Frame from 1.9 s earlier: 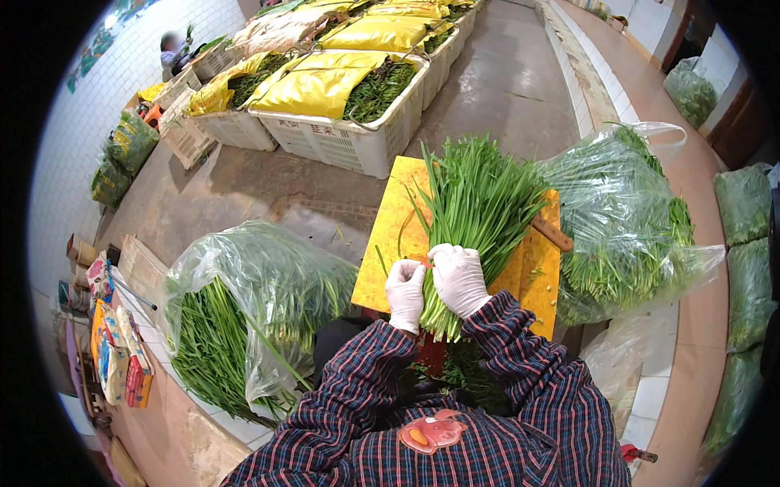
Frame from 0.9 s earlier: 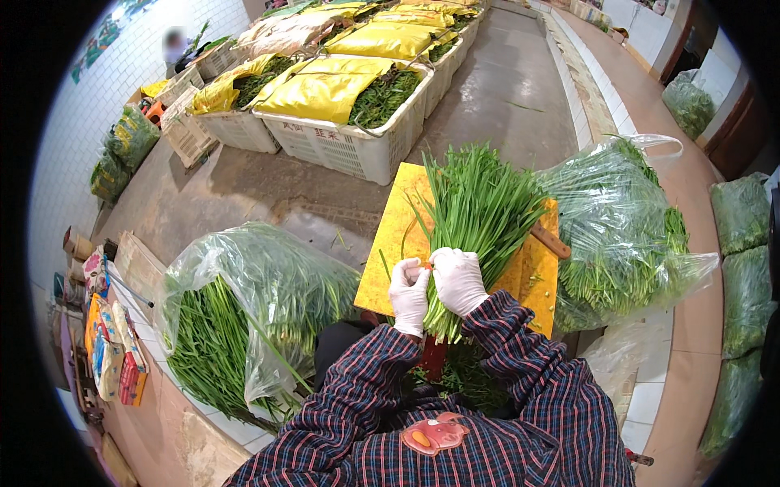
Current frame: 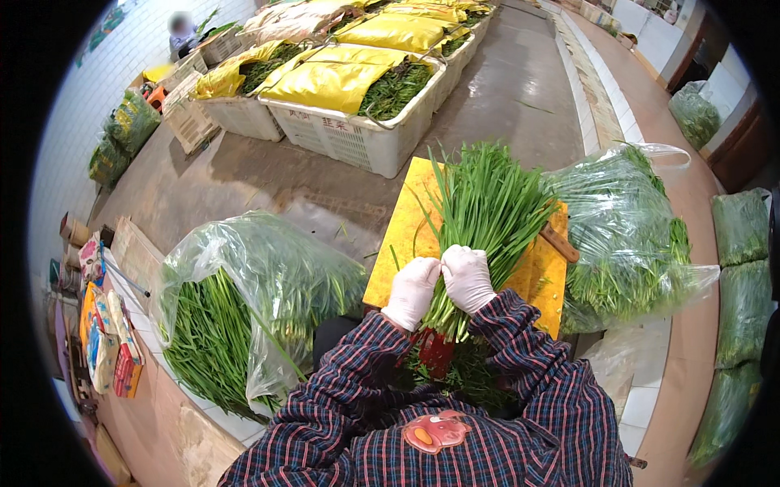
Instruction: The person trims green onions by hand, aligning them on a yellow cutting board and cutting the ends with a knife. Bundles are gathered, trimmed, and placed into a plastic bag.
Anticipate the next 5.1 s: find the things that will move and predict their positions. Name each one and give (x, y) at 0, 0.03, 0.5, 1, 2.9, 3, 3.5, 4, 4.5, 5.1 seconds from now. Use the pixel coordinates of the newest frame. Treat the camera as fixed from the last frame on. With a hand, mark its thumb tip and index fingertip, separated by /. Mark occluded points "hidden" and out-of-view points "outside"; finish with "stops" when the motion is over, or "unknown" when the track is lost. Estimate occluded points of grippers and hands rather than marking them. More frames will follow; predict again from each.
bundle of green onions: (478, 231) (481, 231) (487, 233) (496, 227) (496, 225) (499, 225) (489, 228) (499, 206) (521, 122) (492, 146)
red twist tie: (457, 271) (458, 272) (468, 277) hidden (468, 256) (470, 257) (464, 273) (480, 271) (475, 264) (470, 255)
left hand: (440, 267)/(438, 267) (441, 267)/(436, 271) (447, 256)/(444, 267) (464, 252)/(452, 256) (468, 256)/(463, 255) (471, 259)/(466, 257) (451, 250)/(448, 232) (486, 233)/(473, 212) (491, 244)/(489, 209) (469, 264)/(470, 226)
right hand: (443, 266)/(447, 262) (444, 266)/(447, 263) (493, 264)/(496, 265) (468, 267)/(460, 265) (478, 244)/(475, 254) (479, 247)/(478, 256) (498, 267)/(496, 267) (491, 231)/(496, 219) (500, 242)/(514, 206) (462, 271)/(481, 224)

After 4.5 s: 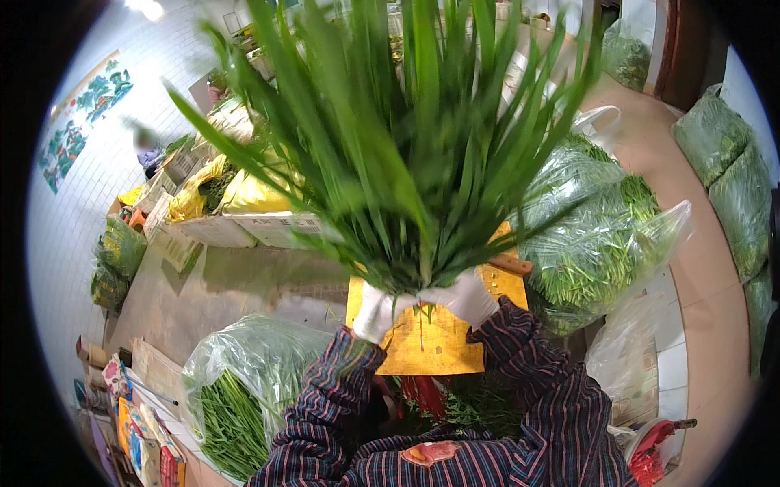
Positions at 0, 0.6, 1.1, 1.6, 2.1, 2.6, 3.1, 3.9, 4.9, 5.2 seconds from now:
bundle of green onions: (408, 183) (411, 205) (376, 230) (398, 220) (448, 239) (428, 277) (430, 267) (441, 273) (370, 302) (372, 298)
wooden-handled knife: (500, 261) (500, 261) (500, 261) (500, 261) (500, 261) (500, 261) (500, 261) (500, 261) (472, 249) (495, 244)
red twist tie: (427, 314) (423, 307) (421, 310) (419, 312) (417, 315) (410, 317) (418, 319) (429, 322) hidden hidden
left hand: (422, 296)/(413, 266) (420, 316)/(419, 281) (428, 302)/(431, 283) (431, 302)/(428, 271) (425, 318)/(421, 285) (395, 320)/(377, 291) (428, 328)/(393, 283) (432, 330)/(394, 290) (439, 331)/(443, 275) (452, 329)/(457, 271)
right hand: (419, 294)/(426, 258) (419, 324)/(423, 277) (415, 308)/(415, 273) (408, 312)/(409, 280) (418, 311)/(410, 303) (431, 336)/(429, 314) (399, 294)/(398, 297) (466, 319)/(467, 334) (491, 261)/(490, 252) (499, 267)/(501, 255)

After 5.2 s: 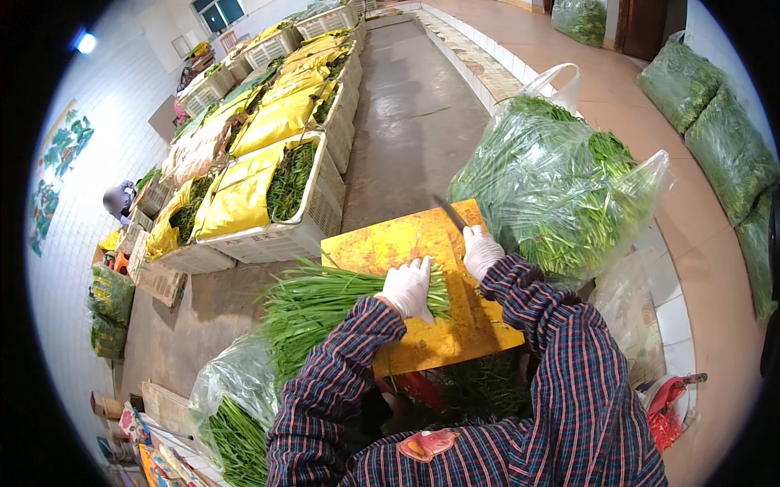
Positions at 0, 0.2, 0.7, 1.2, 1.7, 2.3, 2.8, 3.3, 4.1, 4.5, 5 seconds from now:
bundle of green onions: (344, 302) (339, 304) (342, 307) (341, 307) (340, 306) (344, 302) (349, 297) (354, 290) (354, 292) (359, 302) (357, 293)
wooden-handled knife: (461, 224) (472, 244) (452, 309) (455, 309) (451, 303) (449, 309) (445, 298) (439, 298) (445, 324) (466, 300) (446, 315)
left hand: (431, 319)/(425, 258) (431, 311)/(420, 262) (430, 299)/(421, 273) (428, 300)/(421, 273) (427, 299)/(421, 274) (426, 303)/(419, 274) (429, 306)/(419, 274) (423, 309)/(416, 264) (422, 307)/(418, 264) (422, 333)/(426, 286) (421, 325)/(420, 279)
right hand: (470, 246)/(470, 234) (481, 270)/(488, 256) (458, 346)/(469, 341) (459, 346)/(471, 343) (456, 341)/(465, 337) (450, 345)/(456, 340) (438, 333)/(445, 325) (435, 329)/(437, 325) (439, 360)/(446, 353) (464, 338)/(468, 333) (442, 354)/(448, 350)

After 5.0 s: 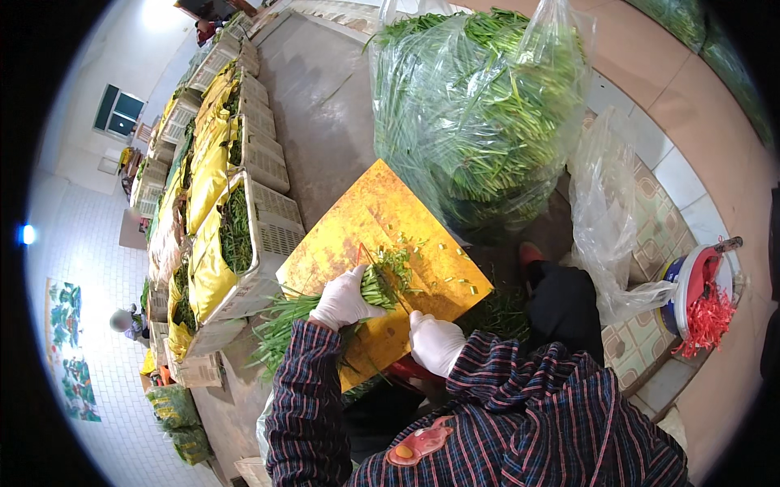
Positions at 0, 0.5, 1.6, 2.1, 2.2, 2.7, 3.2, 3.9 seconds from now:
bundle of green onions: (311, 312) (312, 329) (303, 361) (331, 358) (326, 362) (333, 376) outside outside
wooden-handled knife: (396, 296) (384, 267) (387, 259) (387, 259) (387, 259) (387, 259) hidden hidden
red twist tie: hidden hidden hidden hidden hidden (370, 377) outside outside
left hand: (384, 312)/(366, 267) (385, 338)/(370, 287) (376, 359)/(351, 314) (413, 345)/(407, 315) (412, 359)/(405, 329) (344, 377)/(363, 369) outside outside
right hand: (415, 334)/(421, 326) (406, 292)/(408, 283) (393, 355)/(403, 361) (391, 312)/(397, 313) (386, 322)/(394, 328) (389, 369)/(391, 366) outside outside

